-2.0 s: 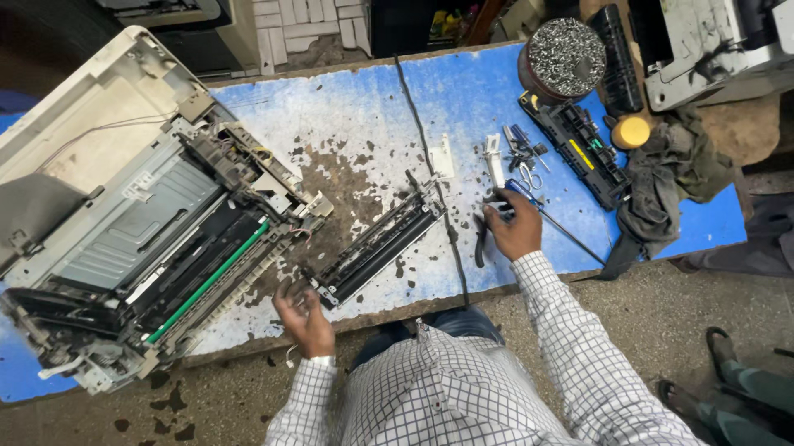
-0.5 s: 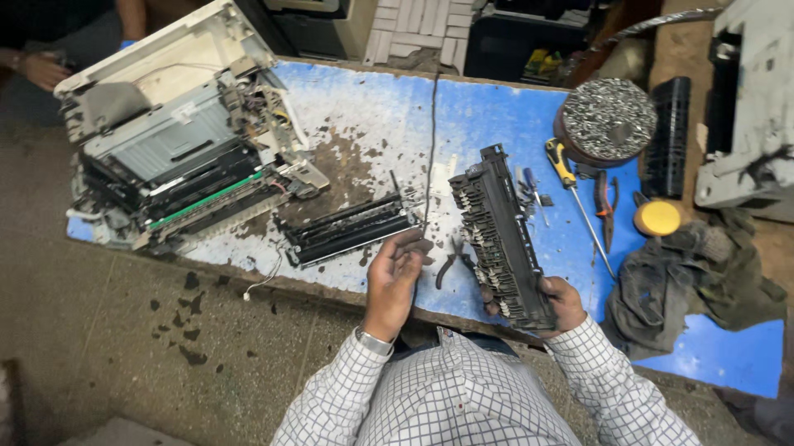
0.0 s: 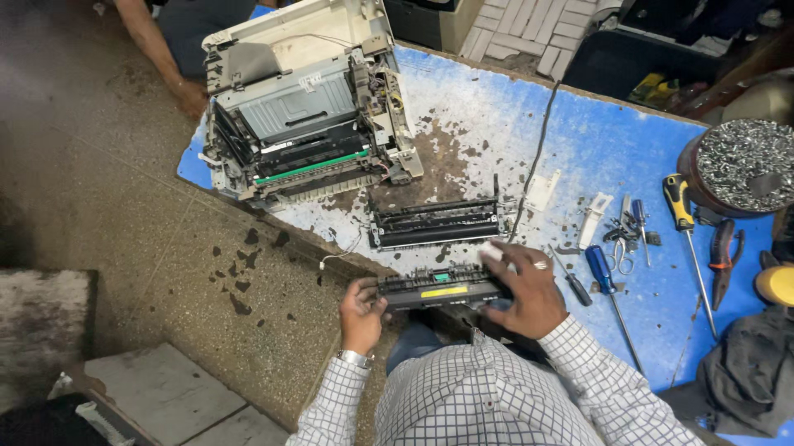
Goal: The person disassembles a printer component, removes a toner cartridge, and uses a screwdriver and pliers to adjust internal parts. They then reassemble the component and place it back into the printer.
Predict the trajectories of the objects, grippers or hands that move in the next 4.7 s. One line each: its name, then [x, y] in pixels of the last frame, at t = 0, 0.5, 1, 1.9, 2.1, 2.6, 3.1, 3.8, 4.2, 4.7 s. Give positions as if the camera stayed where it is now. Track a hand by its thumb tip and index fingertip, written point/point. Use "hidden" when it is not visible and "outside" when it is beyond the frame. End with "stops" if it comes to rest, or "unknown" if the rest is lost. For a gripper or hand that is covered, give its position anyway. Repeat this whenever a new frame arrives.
black fuser cover with yellow label: [439, 289] [437, 238] [439, 234] [439, 234] [439, 235] [436, 232] stops
left hand: [385, 300]/[376, 281] [383, 254]/[375, 236] [384, 244]/[378, 229] [388, 252]/[373, 232] [388, 251]/[377, 238] [386, 246]/[374, 243] [382, 243]/[375, 243] [384, 242]/[375, 241] [385, 249]/[374, 240] [382, 243]/[362, 227]
right hand: [486, 308]/[485, 255] [506, 239]/[513, 224] [507, 232]/[513, 219] [507, 232]/[513, 219] [506, 234]/[512, 220] [505, 238]/[509, 216] [502, 234]/[508, 215] [499, 232]/[508, 214] [502, 229]/[508, 215] [491, 230]/[506, 209]

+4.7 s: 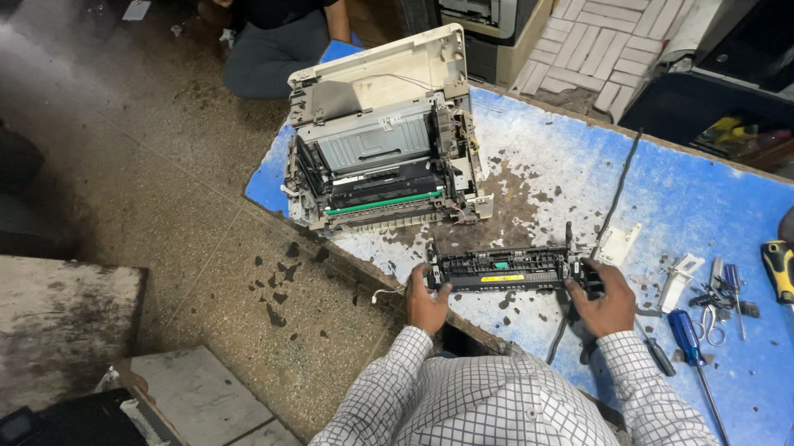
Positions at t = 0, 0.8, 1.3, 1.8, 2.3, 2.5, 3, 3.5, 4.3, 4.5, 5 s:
long blue-handled screwdriver: [700, 372] [697, 366] [705, 366] [707, 362] [695, 366] [711, 372] outside [743, 373] [789, 363] [786, 353] [777, 338]
left hand: [448, 286]/[428, 267] [473, 296]/[462, 280] [600, 294]/[610, 286] [633, 287]/[631, 284] [639, 278]/[641, 275] [655, 286]/[652, 283] [578, 332]/[580, 329] [555, 331]/[555, 331] [557, 294]/[559, 254] [554, 287]/[559, 252] [558, 289]/[555, 248]
right hand: [569, 284]/[587, 264] [659, 339]/[675, 332] [676, 358]/[688, 351] [703, 361]/[714, 355] [686, 375]/[708, 364] [716, 379]/[722, 375] [753, 367]/[755, 360] [698, 363]/[700, 357] [767, 346]/[775, 344] [761, 338]/[768, 337] [754, 326]/[760, 326]

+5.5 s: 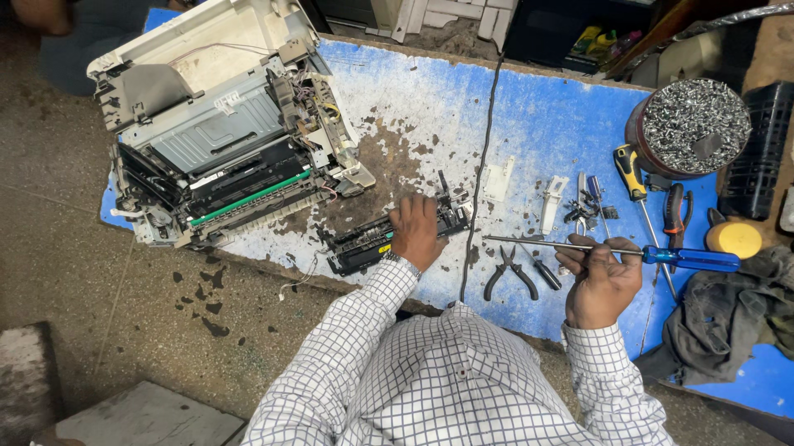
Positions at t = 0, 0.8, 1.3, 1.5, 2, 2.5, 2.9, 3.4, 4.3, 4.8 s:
long blue-handled screwdriver: [623, 251] [508, 201] [473, 191] [464, 188] [465, 191] [480, 179] [480, 180] [474, 253] [402, 285] [372, 276]
left hand: [443, 242]/[432, 205] [443, 228]/[434, 200] [441, 227]/[436, 197] [439, 226]/[434, 196] [441, 228]/[435, 198] [442, 226]/[431, 190] [444, 229]/[431, 194] [367, 299]/[369, 290] [330, 289]/[338, 285] [344, 279]/[315, 241]
right hand: [601, 244]/[609, 240] [492, 203]/[487, 199] [452, 200]/[464, 189] [464, 197]/[450, 184] [461, 192]/[459, 189] [451, 189]/[455, 183] [466, 188]/[461, 183] [448, 257]/[451, 251] [374, 290]/[375, 286] [357, 275]/[350, 270]

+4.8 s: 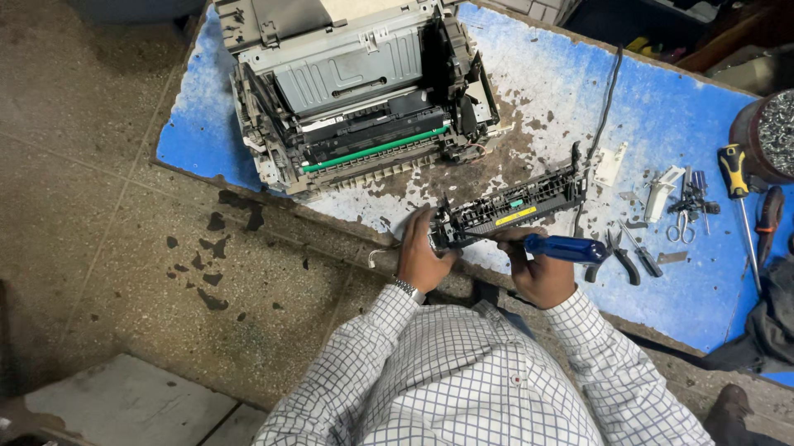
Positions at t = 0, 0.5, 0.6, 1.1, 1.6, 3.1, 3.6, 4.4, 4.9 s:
long blue-handled screwdriver: [531, 245] [493, 229] [496, 230] [499, 223] [509, 222] [523, 220] [717, 281] [696, 280] [696, 280]
left hand: [456, 253]/[431, 208] [455, 243]/[435, 208] [455, 242]/[437, 210] [476, 241]/[462, 220] [477, 241]/[453, 196] [474, 242]/[428, 189] [462, 241]/[430, 191] [466, 248]/[471, 207] [506, 229]/[510, 184]
right hand: [508, 243]/[504, 238] [475, 236]/[473, 225] [477, 233]/[473, 221] [479, 222]/[477, 214] [499, 223]/[544, 198] [503, 221]/[547, 213] [782, 288]/outside [615, 203]/[624, 183] [591, 213]/[588, 206]

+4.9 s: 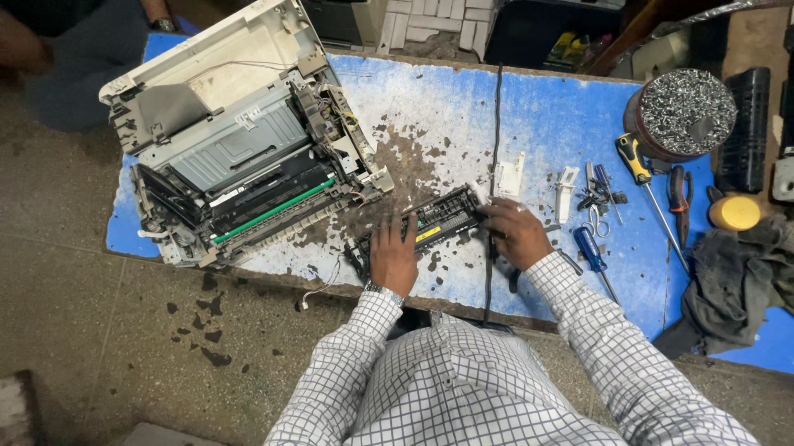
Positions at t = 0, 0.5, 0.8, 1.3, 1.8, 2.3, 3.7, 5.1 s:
black fuser cover with yellow label: [424, 229] [425, 235] [416, 264] [327, 298] [298, 298] [212, 211] [256, 199] [259, 186]
fuser roller assembly: [422, 218] [421, 225] [424, 246] [333, 277] [270, 327] [198, 207] [252, 188] [255, 175]
black power cable: [493, 186] [493, 186] [557, 198] [557, 213] [534, 197] stops
left hand: [418, 254]/[410, 213] [427, 253]/[422, 204] [423, 289]/[403, 220] [346, 321]/[287, 275] [277, 283]/[276, 248] [261, 319]/[256, 300] [237, 236]/[206, 189] [227, 236]/[217, 177]
right hand: [488, 227]/[482, 222] [534, 238]/[548, 221] [498, 300]/[498, 217] [553, 266]/[551, 240] [332, 366]/[308, 245] [259, 236]/[209, 150] [334, 140]/[333, 116] [352, 175]/[351, 162]

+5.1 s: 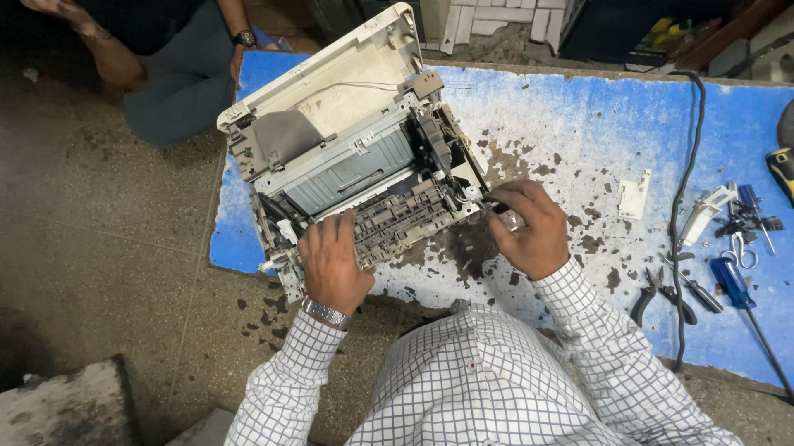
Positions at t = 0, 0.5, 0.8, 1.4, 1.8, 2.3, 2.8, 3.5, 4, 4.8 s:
black fuser cover with yellow label: [391, 224] [394, 224] [397, 230] [404, 234] [394, 246] [364, 254] [366, 252] [364, 254] [368, 256] [356, 250]
fuser roller assembly: [387, 213] [390, 214] [392, 220] [397, 226] [385, 237] [355, 245] [357, 244] [356, 245] [359, 248] [347, 242]
left hand: [352, 273]/[346, 214] [355, 269]/[347, 216] [364, 267]/[357, 215] [374, 266]/[365, 219] [370, 263]/[365, 216] [264, 282]/[261, 274] [263, 271]/[263, 265] [277, 268]/[265, 262] [263, 288]/[267, 268] [280, 289]/[266, 274]
right hand: [490, 214]/[493, 201] [483, 227]/[496, 201] [474, 226]/[481, 197] [472, 228]/[475, 208] [423, 269]/[409, 220] [388, 279]/[344, 233] [393, 285]/[342, 230] [390, 281]/[342, 232] [391, 281]/[345, 235] [381, 276]/[334, 224]

